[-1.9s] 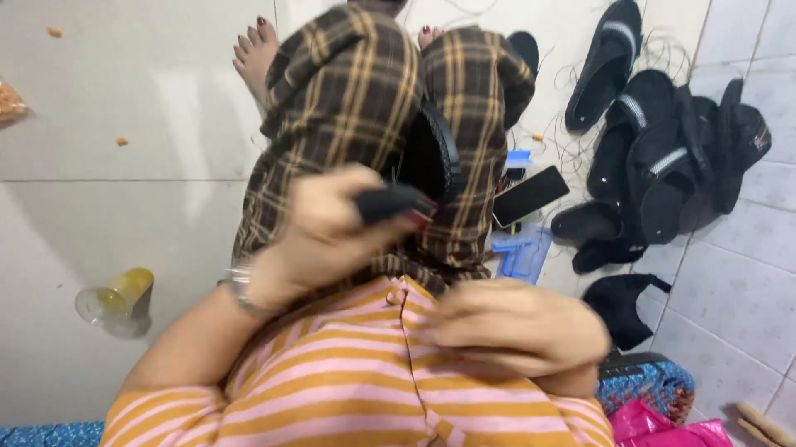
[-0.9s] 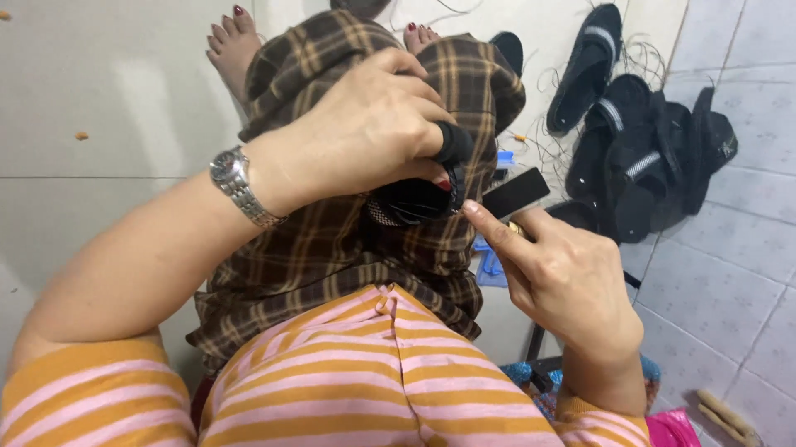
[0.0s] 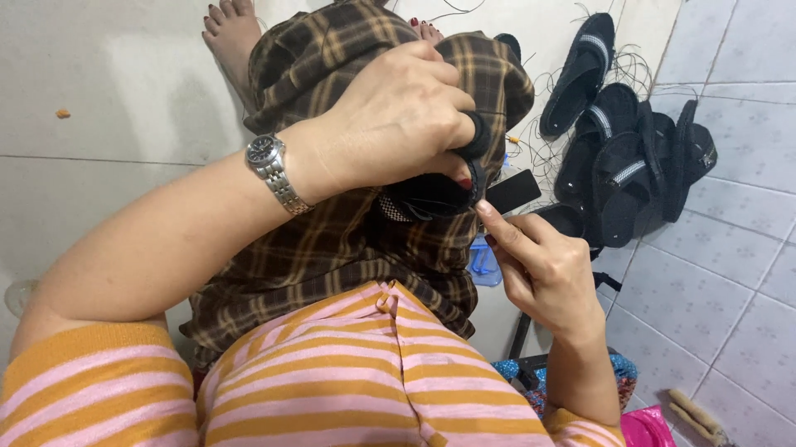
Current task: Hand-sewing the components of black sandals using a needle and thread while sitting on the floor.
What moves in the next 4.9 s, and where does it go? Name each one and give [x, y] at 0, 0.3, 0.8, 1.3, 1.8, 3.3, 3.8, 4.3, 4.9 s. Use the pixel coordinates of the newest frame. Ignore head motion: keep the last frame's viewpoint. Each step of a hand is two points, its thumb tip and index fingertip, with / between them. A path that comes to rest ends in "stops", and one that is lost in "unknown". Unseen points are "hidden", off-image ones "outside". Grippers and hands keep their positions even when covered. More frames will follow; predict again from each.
black sandal with patterned strap: [435, 192] [436, 196] [435, 181] [458, 109] [458, 109] [458, 109] [435, 130] [427, 131] [426, 131]
wooden-handled sewing awl: [500, 223] [498, 229] [480, 204] [476, 184] hidden [617, 208] [445, 147] [471, 203] [471, 223]
black sewing thread: hidden hidden [422, 192] [442, 185] [462, 192] [348, 148] [389, 165] [415, 185] [422, 189]
left hand: [456, 175]/[437, 146] [457, 176]/[442, 148] [451, 155]/[436, 131] [412, 221]/[437, 199] [414, 210]/[437, 181] [216, 17]/[167, 1] [383, 235]/[365, 224] [394, 194]/[381, 189] [412, 167]/[390, 177]
right hand: [500, 244]/[481, 208] [500, 242]/[481, 212] [479, 225]/[477, 198] [482, 207]/[484, 180] [523, 251]/[495, 196] [659, 223]/[683, 214] [431, 139]/[439, 87] [431, 198]/[438, 175] [431, 210]/[428, 211]

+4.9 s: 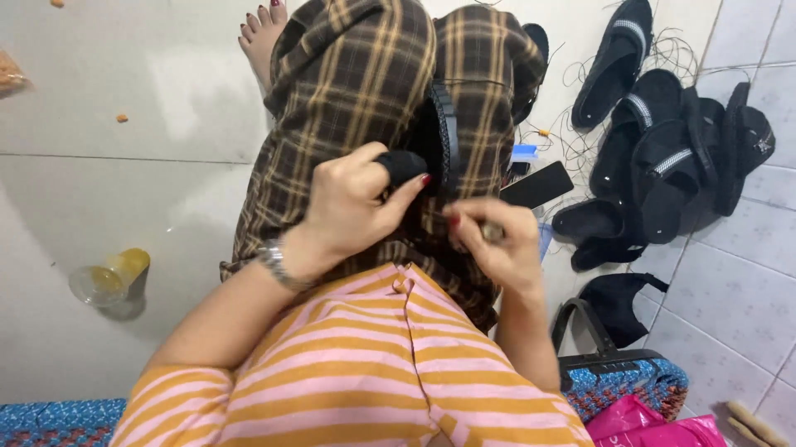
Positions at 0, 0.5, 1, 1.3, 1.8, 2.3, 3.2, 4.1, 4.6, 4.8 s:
black sandal with patterned strap: [434, 139] [434, 139] [443, 159] [459, 160] [455, 171] [434, 146] stops
wooden-handled sewing awl: [490, 230] [508, 221] [507, 227] [517, 225] [507, 223] [459, 219] [502, 260] [413, 255] [712, 295] [500, 243]
black sewing thread: [438, 199] [311, 172] hidden hidden hidden [423, 225] [443, 222] [404, 257] [305, 169] [435, 216]
left hand: [425, 178]/[405, 188] [111, 143]/[85, 124] [449, 200]/[448, 148] [456, 188]/[462, 149] [450, 195]/[458, 165] [410, 231]/[401, 223] [419, 202]/[425, 166] [383, 262]/[418, 199] [245, 117]/[235, 132] [412, 214]/[384, 214]
right hand: [449, 218]/[446, 219] [498, 234]/[472, 194] [498, 238]/[467, 200] [512, 246]/[489, 185] [503, 237]/[475, 204] [467, 244]/[469, 212] [456, 252]/[454, 241] [405, 256]/[399, 228] [758, 281]/[742, 282] [458, 240]/[471, 204]

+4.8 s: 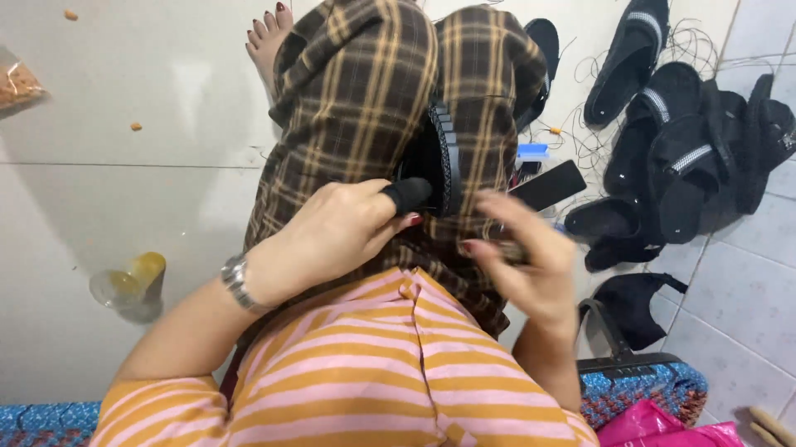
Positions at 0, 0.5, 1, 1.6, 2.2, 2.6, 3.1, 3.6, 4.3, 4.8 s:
black sandal with patterned strap: [433, 159] [433, 159] [433, 159] [433, 159] [449, 162] [444, 163] [437, 150] stops
wooden-handled sewing awl: [510, 248] [498, 225] [507, 227] [520, 230] [526, 229] [516, 220] [464, 227] [493, 221] [517, 252] [495, 256]
black sewing thread: [442, 221] [443, 203] [279, 209] [424, 212] [302, 179] [301, 178] [435, 232] [457, 217] [450, 230] [427, 237]
left hand: [416, 220]/[388, 219] [430, 186]/[415, 190] [248, 152]/[233, 117] [440, 230]/[437, 165] [466, 201]/[460, 177] [459, 190]/[455, 180] [419, 238]/[407, 234] [432, 243]/[441, 223] [435, 213]/[438, 176] [412, 247]/[408, 230]
right hand: [466, 245]/[479, 207] [454, 208]/[459, 219] [526, 319]/[486, 287] [518, 245]/[474, 205] [530, 255]/[497, 194] [514, 237]/[482, 201] [481, 253]/[476, 215] [498, 242]/[478, 219] [473, 258]/[481, 258] [466, 256]/[452, 240]

